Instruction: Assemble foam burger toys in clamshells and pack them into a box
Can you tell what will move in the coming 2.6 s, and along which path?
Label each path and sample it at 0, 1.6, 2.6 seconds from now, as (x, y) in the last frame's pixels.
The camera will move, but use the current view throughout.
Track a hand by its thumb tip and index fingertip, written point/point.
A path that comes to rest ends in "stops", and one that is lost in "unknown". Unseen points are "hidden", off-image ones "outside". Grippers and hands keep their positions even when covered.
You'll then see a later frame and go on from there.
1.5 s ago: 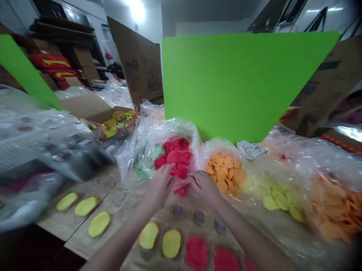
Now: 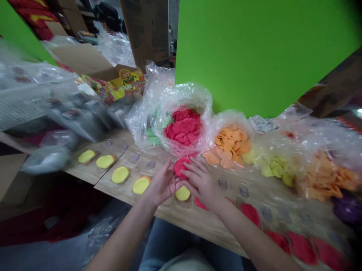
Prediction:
red foam slice: (182, 167) (184, 195) (183, 194)
left hand: (175, 161)/(186, 164) (176, 219)/(184, 197) (180, 120)/(178, 121)
right hand: (188, 180)/(185, 172) (192, 207)/(188, 190) (191, 143)/(192, 139)

